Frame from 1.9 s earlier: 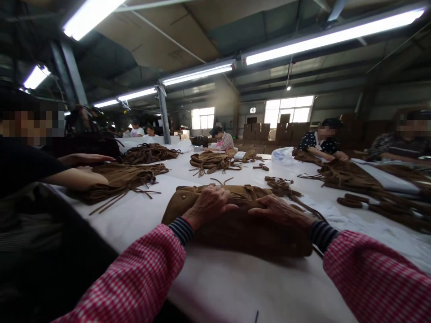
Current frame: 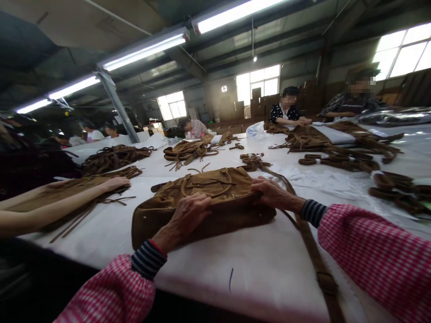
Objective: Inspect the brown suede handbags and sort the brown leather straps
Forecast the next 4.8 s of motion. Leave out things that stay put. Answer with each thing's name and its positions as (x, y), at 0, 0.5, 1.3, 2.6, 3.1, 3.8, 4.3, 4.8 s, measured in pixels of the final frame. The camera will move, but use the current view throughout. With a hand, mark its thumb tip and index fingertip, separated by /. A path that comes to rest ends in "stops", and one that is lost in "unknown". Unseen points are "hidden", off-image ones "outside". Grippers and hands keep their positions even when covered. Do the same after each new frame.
brown suede handbag: (205, 205) (200, 204) (199, 207) (209, 211) (200, 222) (191, 216) (199, 212) (196, 215)
left hand: (210, 211)/(207, 212) (213, 226)/(218, 215) (260, 215)/(254, 203) (261, 233)/(262, 219) unknown
right hand: (254, 200)/(256, 198) (261, 206)/(253, 208) (278, 211)/(272, 209) (243, 200)/(236, 194) (186, 207)/(178, 208) (163, 232)/(165, 227) (169, 241)/(170, 242) (170, 253)/(144, 251)

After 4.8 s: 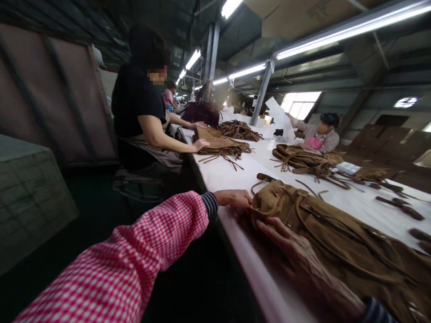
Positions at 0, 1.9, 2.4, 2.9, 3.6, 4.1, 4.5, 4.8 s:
brown suede handbag: (333, 251) (346, 250) (364, 312) (347, 283) (342, 274) (331, 266) (335, 264) (335, 265)
left hand: (249, 216)/(251, 216) (264, 203)/(251, 201) (248, 246)/(264, 244) (261, 287)/(264, 271) (240, 212)/(236, 216) (262, 191)/(262, 189) (258, 195)/(263, 193) (278, 201)/(286, 200)
right hand: (272, 250)/(255, 223) outside unknown

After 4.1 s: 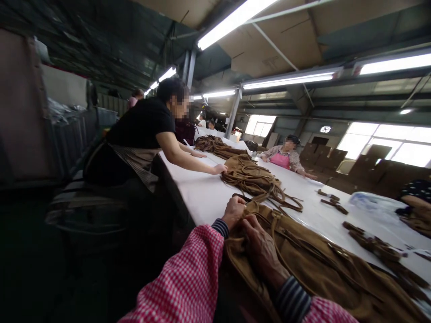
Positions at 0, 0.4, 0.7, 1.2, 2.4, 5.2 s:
brown suede handbag: (306, 269) (309, 266) (310, 267) (302, 263) (298, 261) (304, 268)
left hand: (243, 206)/(243, 203) (241, 210)/(245, 207) (259, 214)/(265, 212) (263, 211)/(262, 211) (248, 227)/(248, 230) (260, 206)/(260, 214)
right hand: (245, 231)/(240, 233) (246, 232)/(240, 232) (270, 220)/(266, 220) (270, 223)/(268, 223) unknown

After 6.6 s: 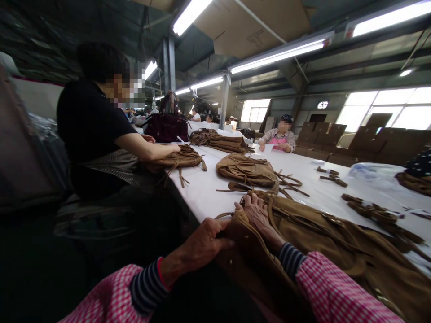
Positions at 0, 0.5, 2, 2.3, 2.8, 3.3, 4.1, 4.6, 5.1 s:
brown suede handbag: (320, 253) (323, 254) (298, 251) (312, 251) (318, 250) (314, 253) (319, 249) (316, 243) (322, 246)
left hand: (239, 249)/(250, 234) (232, 256)/(245, 237) (225, 255)/(256, 231) (229, 261)/(235, 243) (234, 256)/(238, 235) (232, 250)/(237, 237) (224, 255)/(239, 245) (224, 251)/(235, 235) (237, 226)/(243, 227)
right hand: (237, 204)/(244, 201) (236, 205)/(241, 202) (243, 210)/(244, 203) (238, 205)/(241, 202) (237, 205)/(240, 202) (238, 205)/(241, 202) (239, 204)/(242, 201) (244, 199)/(247, 195) (233, 206)/(234, 199)

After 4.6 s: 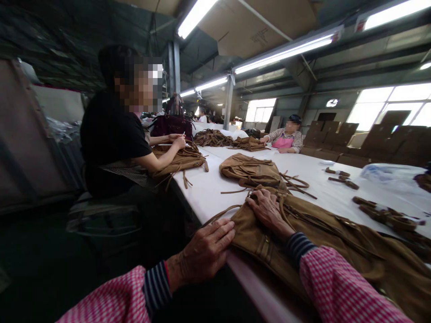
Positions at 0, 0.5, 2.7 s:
brown suede handbag: (323, 247) (329, 250) (309, 233)
left hand: (226, 251)/(237, 236) (239, 227)/(246, 227) (313, 185)/(304, 189)
right hand: (247, 198)/(250, 195) (235, 206)/(238, 198) unknown

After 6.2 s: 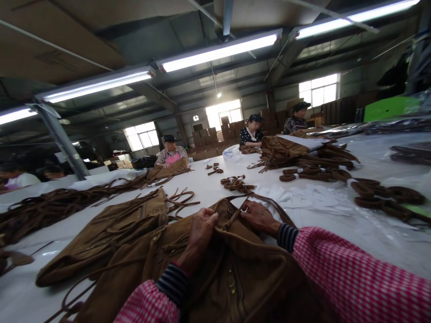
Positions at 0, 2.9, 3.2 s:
brown suede handbag: (202, 269) (229, 270) (236, 250)
left hand: (219, 213)/(215, 216) (269, 254)/(278, 239) (267, 257)/(270, 239)
right hand: (243, 214)/(242, 213) (298, 283)/(284, 291) (287, 249)/(280, 249)

